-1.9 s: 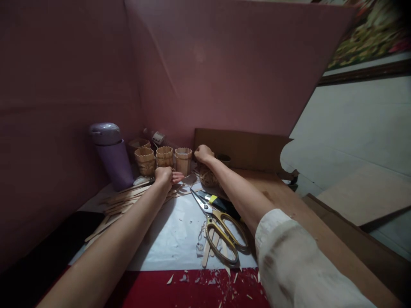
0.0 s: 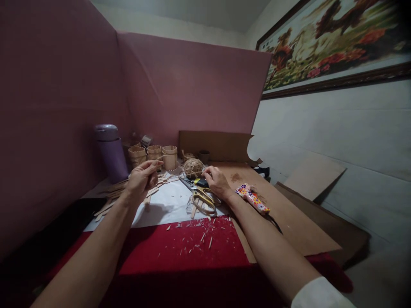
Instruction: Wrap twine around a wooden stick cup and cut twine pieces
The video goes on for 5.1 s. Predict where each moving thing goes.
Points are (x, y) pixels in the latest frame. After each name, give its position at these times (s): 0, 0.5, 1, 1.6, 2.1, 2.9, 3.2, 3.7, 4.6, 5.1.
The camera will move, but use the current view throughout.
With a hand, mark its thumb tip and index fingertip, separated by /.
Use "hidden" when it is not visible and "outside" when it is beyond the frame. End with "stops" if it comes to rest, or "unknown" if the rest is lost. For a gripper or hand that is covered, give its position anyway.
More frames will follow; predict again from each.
length of jute twine: (180, 171) (182, 172) (179, 179) (178, 178) (181, 176) (188, 179) (188, 185) (188, 180) (191, 178) (192, 177)
left hand: (161, 164)/(165, 164) (178, 170)/(181, 172) (168, 167)/(168, 171) (165, 166)/(161, 172) unknown
right hand: (206, 173)/(204, 176) (191, 181)/(191, 184) (195, 177)/(197, 177) (196, 179)/(200, 182) (206, 176)/(204, 179) (193, 182)/(192, 184) (193, 182)/(189, 185) (200, 178)/(193, 178) (210, 168)/(208, 172) (211, 168)/(208, 171)

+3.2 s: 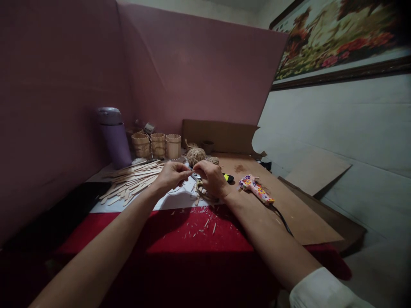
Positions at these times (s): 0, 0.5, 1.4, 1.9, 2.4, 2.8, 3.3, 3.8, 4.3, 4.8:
length of jute twine: (193, 172) (193, 167) (195, 165) (196, 164) (197, 162) (190, 167) (191, 168) (190, 170) (179, 163) (190, 167)
left hand: (194, 172)/(191, 176) (191, 168)/(187, 172) (182, 173)/(182, 176) (185, 169)/(183, 173) (182, 166)/(179, 169) (186, 169)/(186, 170) (185, 164)/(186, 166) (187, 171)/(189, 174) (160, 159)/(158, 156) (192, 167)/(192, 173)
right hand: (197, 170)/(193, 172) (204, 166)/(197, 166) (214, 157)/(212, 161) (215, 157)/(212, 160) (215, 159)/(211, 161) (198, 165)/(192, 158) (194, 169)/(192, 173) (192, 173)/(188, 176) (195, 168)/(194, 172) (193, 168)/(190, 171)

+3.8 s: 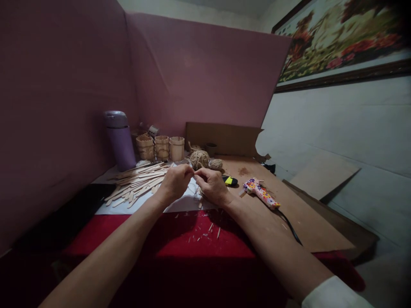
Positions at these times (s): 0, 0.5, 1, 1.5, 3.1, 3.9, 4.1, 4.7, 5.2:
length of jute twine: (194, 173) (183, 166) (194, 170) (186, 168) (176, 170) (195, 175) (195, 175) (197, 171) (184, 165)
left hand: (191, 173)/(193, 177) (164, 161)/(162, 158) (197, 170)/(196, 176) (182, 160)/(181, 163) (153, 158)/(152, 154) (195, 178)/(197, 182) (196, 177)/(196, 182) (199, 171)/(194, 177) (175, 156)/(176, 156)
right hand: (196, 176)/(192, 178) (200, 170)/(198, 175) (197, 171)/(194, 174) (193, 174)/(194, 181) (206, 171)/(204, 172) (200, 176)/(197, 178) (201, 177)/(196, 177) (205, 170)/(202, 171) (208, 167)/(203, 168)

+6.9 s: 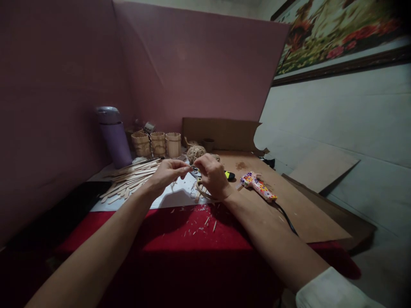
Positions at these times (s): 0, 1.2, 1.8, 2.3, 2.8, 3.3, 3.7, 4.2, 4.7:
length of jute twine: (191, 169) (191, 158) (189, 160) (205, 159) (200, 159) (196, 160) (194, 160) (193, 157) (192, 161)
left hand: (192, 168)/(192, 171) (164, 163)/(165, 170) (164, 164)/(162, 168) (208, 161)/(208, 160) (200, 158)/(197, 161) (198, 159)/(197, 160) (197, 161)/(195, 161) (194, 157)/(192, 156) (194, 156)/(192, 159)
right hand: (199, 163)/(195, 166) (224, 155)/(220, 156) (220, 154)/(216, 157) (211, 159)/(205, 161) (208, 157)/(205, 158) (200, 162)/(196, 162) (199, 163)/(195, 161) (193, 158)/(191, 167) (193, 160)/(194, 170)

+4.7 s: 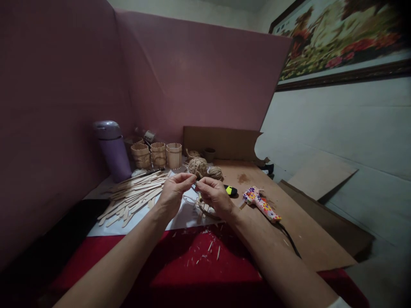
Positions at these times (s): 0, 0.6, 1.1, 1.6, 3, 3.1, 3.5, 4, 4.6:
length of jute twine: (196, 181) (196, 181) (196, 188) (197, 179) (198, 188) (198, 187) (194, 182) (199, 186) (197, 193)
left hand: (198, 177)/(196, 178) (194, 172)/(197, 175) (198, 183)/(197, 186) (195, 173)/(197, 178) (200, 189)/(201, 192) (196, 187)/(197, 191) (185, 178)/(186, 182) (201, 188)/(200, 189) (200, 186)/(196, 191)
right hand: (197, 181)/(198, 190) (198, 182)/(198, 187) (197, 185)/(198, 189) (199, 186)/(197, 189) (202, 186)/(201, 189) (204, 185)/(203, 188) (208, 182)/(207, 186) (206, 184)/(203, 186) (235, 166)/(231, 167)

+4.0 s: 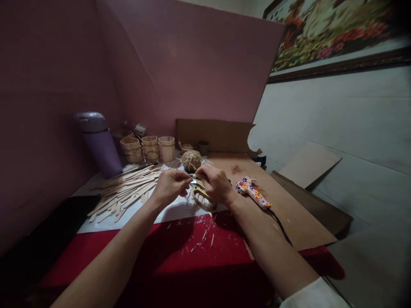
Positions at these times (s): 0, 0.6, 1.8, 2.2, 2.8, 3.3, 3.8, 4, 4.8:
length of jute twine: (192, 178) (190, 185) (176, 179) (177, 181) (177, 183) (178, 183) (173, 185) (171, 180) (156, 170)
gold-handled scissors: (200, 192) (200, 192) (218, 199) (201, 190) (201, 187) (201, 187) (199, 190) (194, 191) (194, 191)
left hand: (194, 180)/(193, 182) (193, 178)/(189, 183) (177, 169)/(174, 173) (176, 169)/(176, 173) (176, 170)/(175, 174) (177, 170)/(176, 174) (159, 162)/(161, 163) (161, 159)/(163, 162) (143, 155)/(141, 157)
right hand: (199, 176)/(196, 178) (227, 157)/(224, 159) (212, 203)/(214, 206) (193, 179)/(196, 193) (194, 180)/(194, 191) (194, 179)/(195, 190) (206, 197)/(206, 192) (183, 177)/(180, 181) (166, 147)/(166, 146)

